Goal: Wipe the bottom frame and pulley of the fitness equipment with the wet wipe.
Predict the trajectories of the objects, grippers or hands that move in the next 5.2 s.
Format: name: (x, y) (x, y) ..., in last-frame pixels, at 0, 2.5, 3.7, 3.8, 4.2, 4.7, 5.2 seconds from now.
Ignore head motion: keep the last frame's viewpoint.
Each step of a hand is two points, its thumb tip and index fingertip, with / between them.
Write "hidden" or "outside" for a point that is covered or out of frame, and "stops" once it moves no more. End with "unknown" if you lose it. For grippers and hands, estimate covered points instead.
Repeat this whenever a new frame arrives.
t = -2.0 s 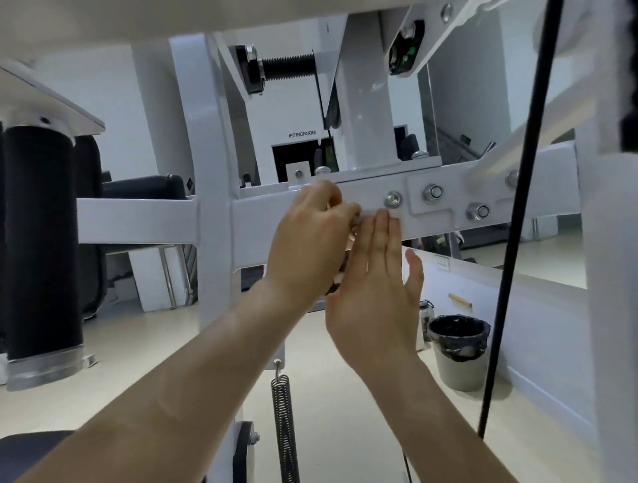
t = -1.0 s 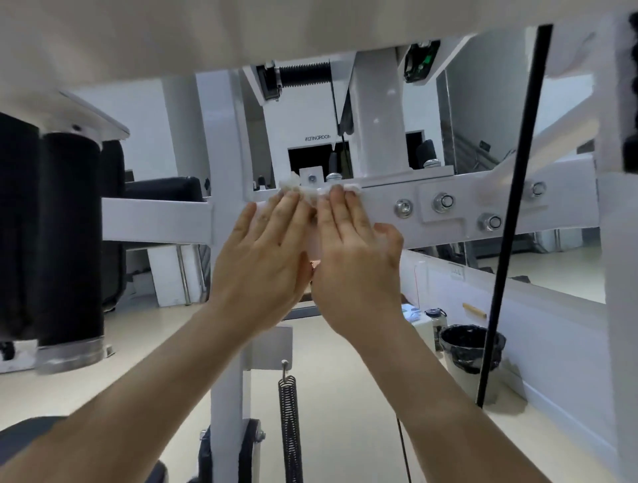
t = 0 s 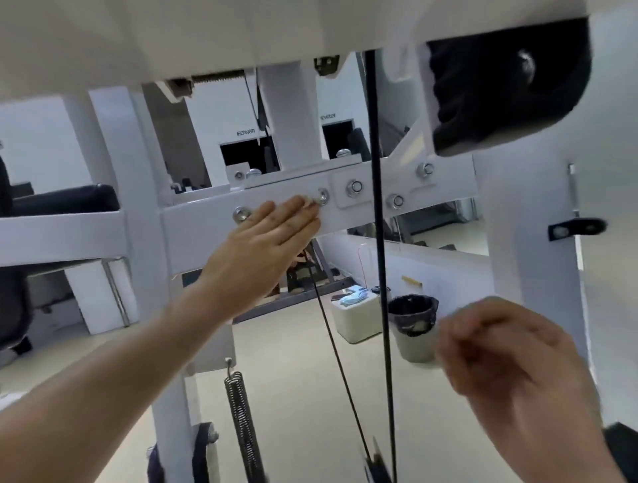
white wet wipe: (311, 203) hidden (431, 186) (429, 184) (425, 177) (479, 157) (515, 165)
left hand: (278, 245)/(311, 218) (467, 180)/(463, 128) (418, 227)/(425, 171) (429, 226)/(436, 173) (421, 240)/(407, 186) (462, 200)/(481, 149) (515, 172)/(497, 162)
right hand: (458, 337)/(451, 351) (515, 210)/(502, 181) (511, 242)/(524, 191) (465, 237)/(447, 197) (420, 194)/(414, 186) (460, 188)/(460, 174) (546, 181)/(551, 175)

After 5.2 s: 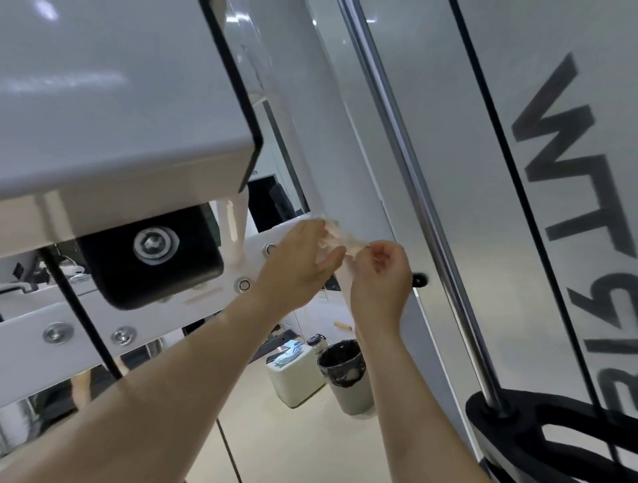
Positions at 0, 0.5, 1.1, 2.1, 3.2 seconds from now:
white wet wipe: (342, 240) (365, 250) (372, 234) (385, 254) (432, 364)
left hand: (342, 246)/(332, 237) (340, 259)/(346, 250) (327, 270)/(341, 266) (328, 267)/(341, 268) (394, 376)/(377, 341)
right hand: (367, 251)/(367, 247) (394, 241)/(377, 251) (329, 253)/(362, 222) (343, 277)/(371, 244) (374, 382)/(418, 349)

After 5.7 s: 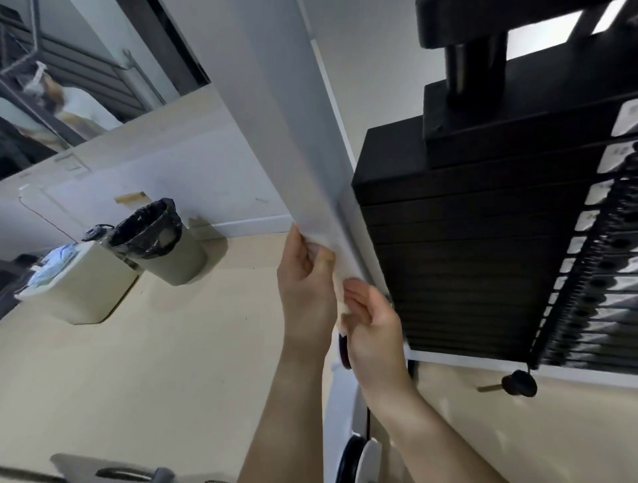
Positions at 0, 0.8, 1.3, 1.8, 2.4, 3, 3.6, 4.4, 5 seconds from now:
white wet wipe: (331, 265) (379, 325) (390, 330) (399, 351) (421, 364) (457, 380) (482, 371) (509, 368) (620, 384)
black weight selector pin on a coiled cord: (518, 383) (518, 383) (518, 383) (518, 383) (518, 383) (545, 384) (457, 363) stops
left hand: (325, 245)/(324, 221) (359, 338)/(367, 336) (390, 336)/(395, 323) (397, 357)/(400, 341) (431, 375)/(428, 357) (459, 392)/(457, 370) (485, 385)/(476, 357) (489, 408)/(529, 378) (553, 414)/(568, 376)
right hand: (347, 316)/(341, 283) (384, 381)/(358, 350) (421, 392)/(395, 376) (488, 426)/(467, 398) outside/(559, 468) (573, 429)/(549, 382) (519, 386)/(506, 376) (509, 376)/(500, 369) (635, 396)/(616, 394)

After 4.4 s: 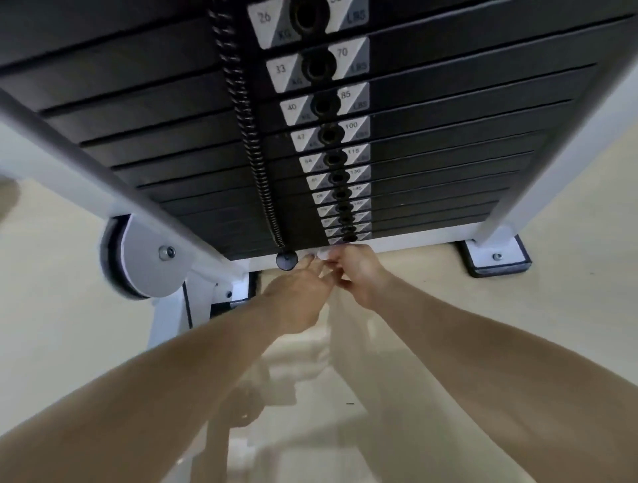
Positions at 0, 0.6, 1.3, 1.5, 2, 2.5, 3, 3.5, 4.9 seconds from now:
white wet wipe: (324, 255) (404, 245) (479, 235) (534, 232) (511, 226) (523, 231) (509, 284) (550, 222) (633, 34)
left hand: (307, 294)/(340, 259) (357, 284)/(371, 249) (470, 291)/(478, 241) (486, 289)/(488, 245) (517, 233)/(528, 228) (543, 238)/(524, 221) (495, 312)/(507, 306) (534, 242)/(520, 220) outside
right hand: (324, 262)/(317, 258) (413, 252)/(401, 254) (484, 264)/(475, 262) (521, 251)/(530, 244) (521, 223)/(512, 207) (546, 226)/(536, 218) (517, 300)/(510, 274) (612, 234)/(607, 231) outside

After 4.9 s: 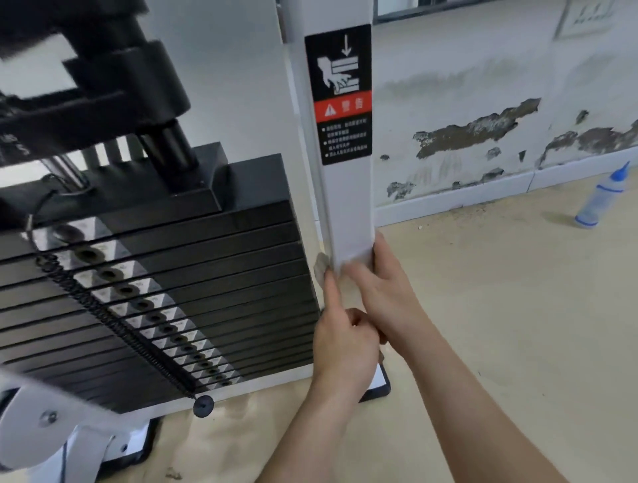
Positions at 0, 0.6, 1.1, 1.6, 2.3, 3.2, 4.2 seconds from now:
white wet wipe: (333, 267) (344, 219) (340, 186) (335, 140) outside outside hidden
left hand: (360, 323)/(339, 259) (336, 306)/(336, 230) (345, 213)/(341, 163) (328, 174)/(320, 86) outside unknown
right hand: (346, 267)/(347, 234) (324, 235)/(335, 191) (324, 195)/(352, 121) (316, 129)/(330, 89) outside outside unknown

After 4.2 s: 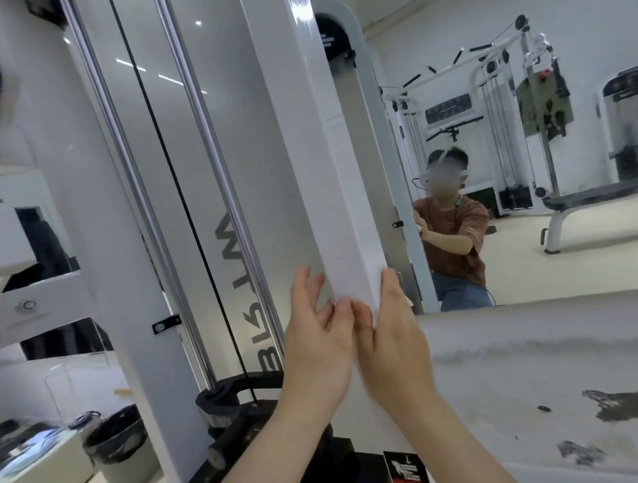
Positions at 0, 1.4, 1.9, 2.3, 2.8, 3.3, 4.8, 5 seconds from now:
white wet wipe: (365, 309) (340, 234) (298, 101) (287, 87) outside outside outside outside
left hand: (352, 293)/(319, 253) (336, 193)/(340, 192) (294, 112)/(292, 103) (298, 76)/(265, 115) outside outside outside outside
right hand: (358, 299)/(379, 262) (329, 213)/(371, 197) (292, 75)/(347, 104) (295, 35)/(340, 98) outside outside outside outside

